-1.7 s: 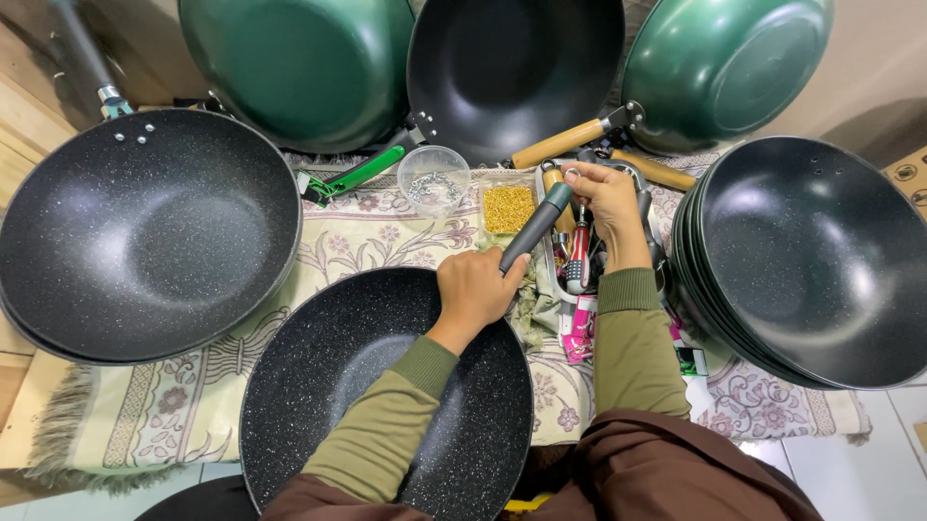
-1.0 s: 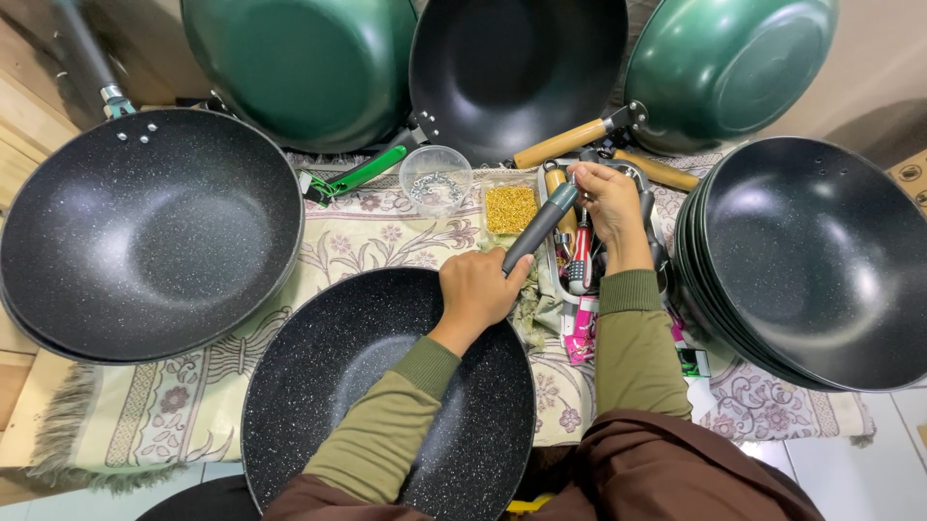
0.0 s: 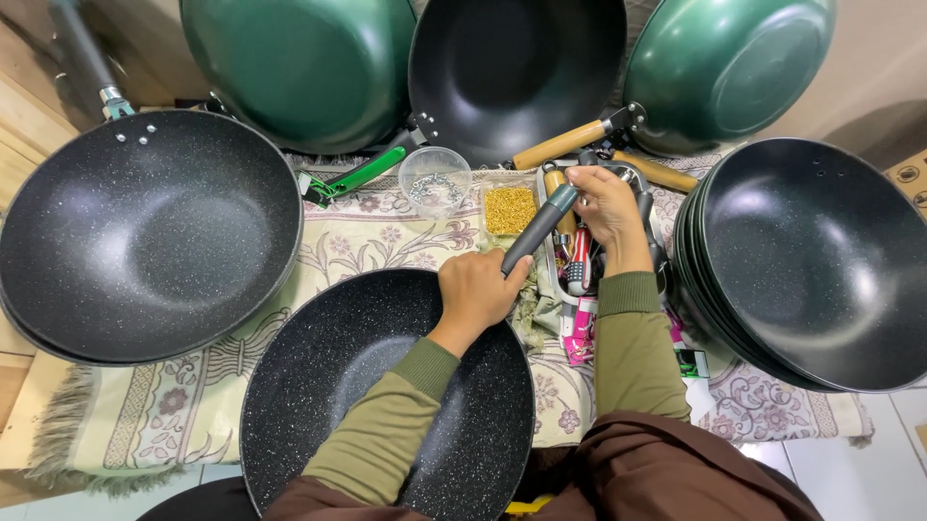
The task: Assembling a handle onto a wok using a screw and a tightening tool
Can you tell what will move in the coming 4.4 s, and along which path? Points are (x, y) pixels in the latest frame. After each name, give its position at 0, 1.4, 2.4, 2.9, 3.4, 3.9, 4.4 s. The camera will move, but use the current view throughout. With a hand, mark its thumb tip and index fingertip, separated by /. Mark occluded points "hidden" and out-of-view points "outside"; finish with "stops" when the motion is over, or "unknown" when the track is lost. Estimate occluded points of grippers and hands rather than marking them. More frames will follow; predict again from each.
right hand: (569, 168)/(571, 166) (573, 171)/(567, 151) (598, 176)/(570, 153) (586, 171)/(571, 149) (584, 176)/(565, 149) (568, 175)/(574, 158) (580, 178)/(561, 151)

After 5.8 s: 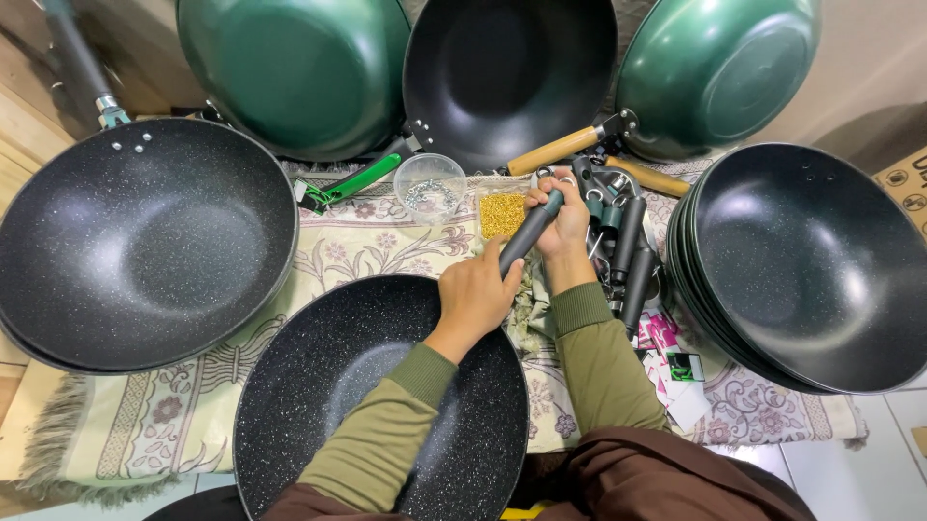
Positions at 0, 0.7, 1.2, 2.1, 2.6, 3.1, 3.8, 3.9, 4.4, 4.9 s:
left hand: (519, 263)/(499, 243) (516, 258)/(492, 263) (517, 257)/(492, 269) (516, 259)/(492, 265) (515, 259)/(491, 267) (515, 261)/(487, 273) (514, 260)/(487, 274) (514, 260)/(486, 273) (513, 259)/(486, 273) (526, 225)/(505, 245)
right hand: (557, 178)/(562, 167) (564, 172)/(552, 171) (572, 176)/(554, 163) (550, 176)/(553, 166) (567, 175)/(553, 171) (577, 176)/(558, 169) (553, 178)/(555, 165) (555, 179)/(557, 171) stops

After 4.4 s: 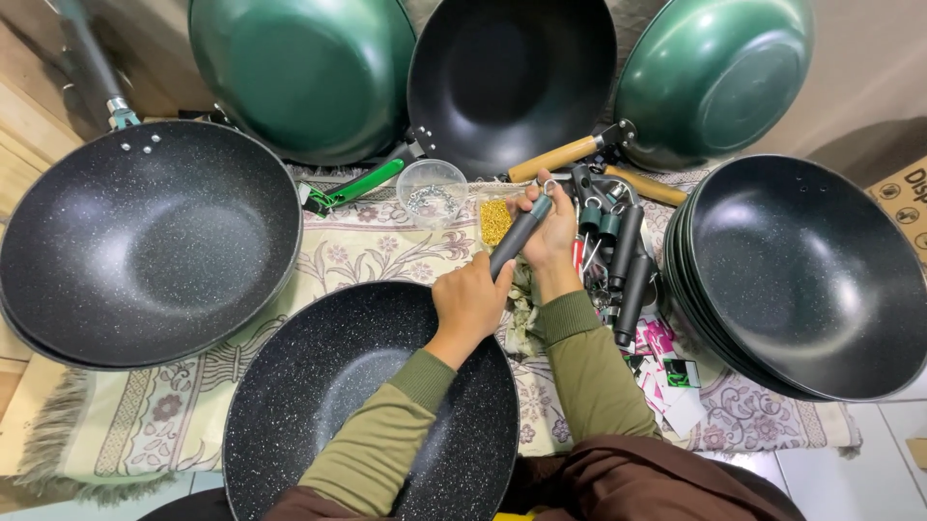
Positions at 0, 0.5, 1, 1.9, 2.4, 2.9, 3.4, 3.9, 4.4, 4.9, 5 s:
left hand: (513, 265)/(486, 279) (526, 231)/(505, 251) (531, 205)/(524, 232) (533, 208)/(522, 232) (533, 209)/(522, 232) (532, 209)/(522, 232) (530, 208)/(522, 231) (527, 206)/(519, 233) (507, 271)/(484, 268) stops
right hand: (559, 184)/(545, 171) (559, 182)/(546, 182) (554, 178)/(539, 176) (545, 172)/(552, 190) (561, 169)/(552, 191) (551, 180)/(549, 182) (546, 177)/(551, 186) (556, 172)/(545, 172) (557, 170)/(541, 178) (565, 184)/(539, 171) (558, 187)/(533, 166)

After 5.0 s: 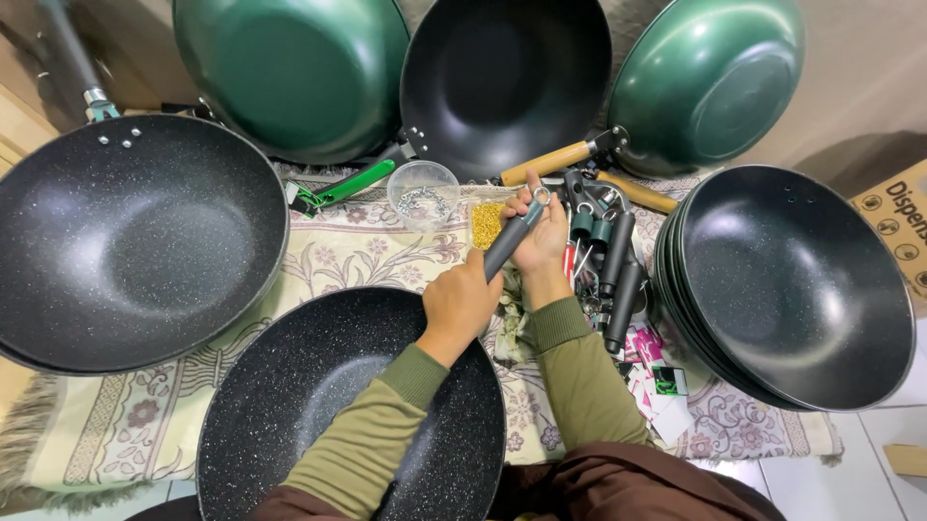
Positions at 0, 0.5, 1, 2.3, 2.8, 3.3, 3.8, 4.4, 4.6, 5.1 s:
right hand: (555, 191)/(531, 170) (544, 189)/(535, 168) (559, 188)/(537, 166) (564, 189)/(540, 170) (560, 186)/(537, 166) (545, 186)/(533, 167) (556, 190)/(535, 168) (551, 187)/(542, 186) (563, 188)/(538, 171) (564, 191)/(540, 166)

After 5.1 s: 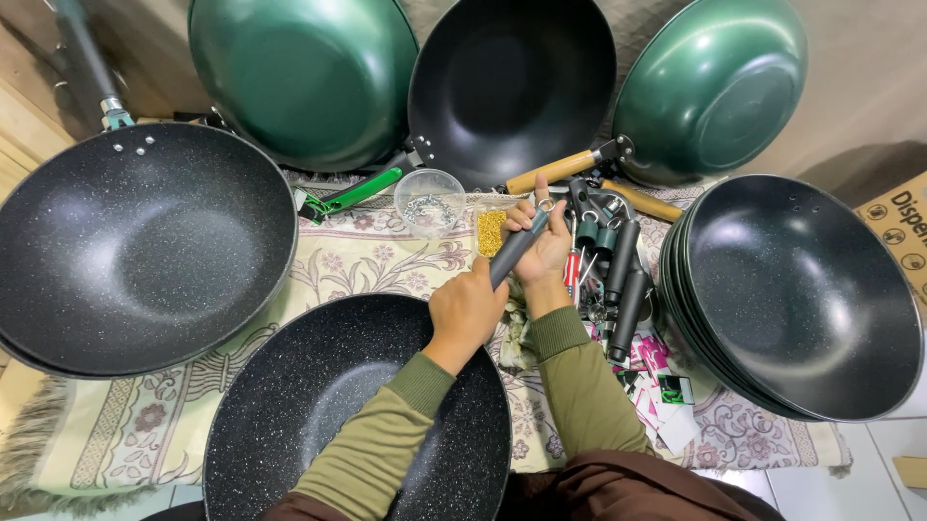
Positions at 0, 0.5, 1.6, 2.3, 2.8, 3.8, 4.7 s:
right hand: (566, 199)/(543, 173) (554, 195)/(544, 185) (548, 194)/(535, 180) (566, 195)/(544, 180) (570, 198)/(550, 191) (536, 200)/(549, 208) (569, 195)/(549, 202)

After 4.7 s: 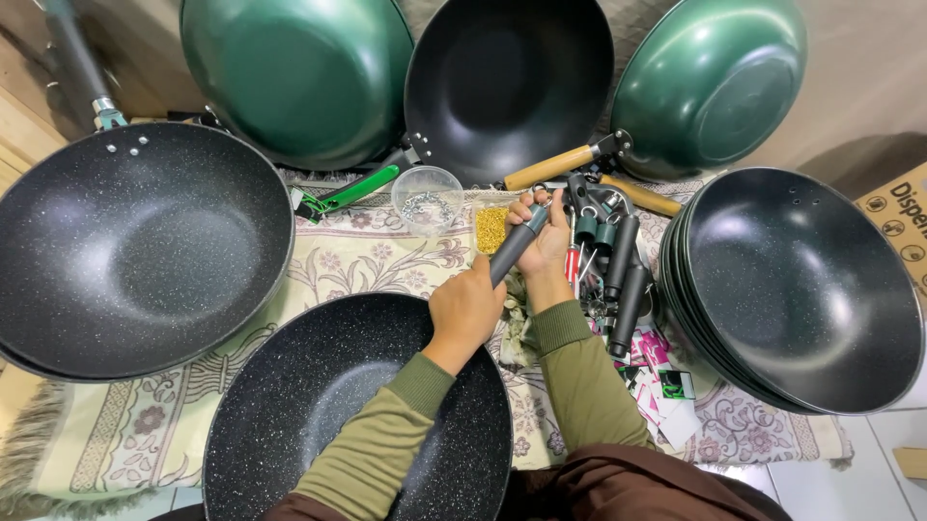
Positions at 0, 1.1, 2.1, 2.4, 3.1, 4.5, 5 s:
right hand: (566, 190)/(547, 197) (568, 188)/(538, 178) (543, 184)/(545, 205) (539, 187)/(540, 200) (568, 196)/(545, 186) (544, 180)/(541, 205) (545, 184)/(523, 176)

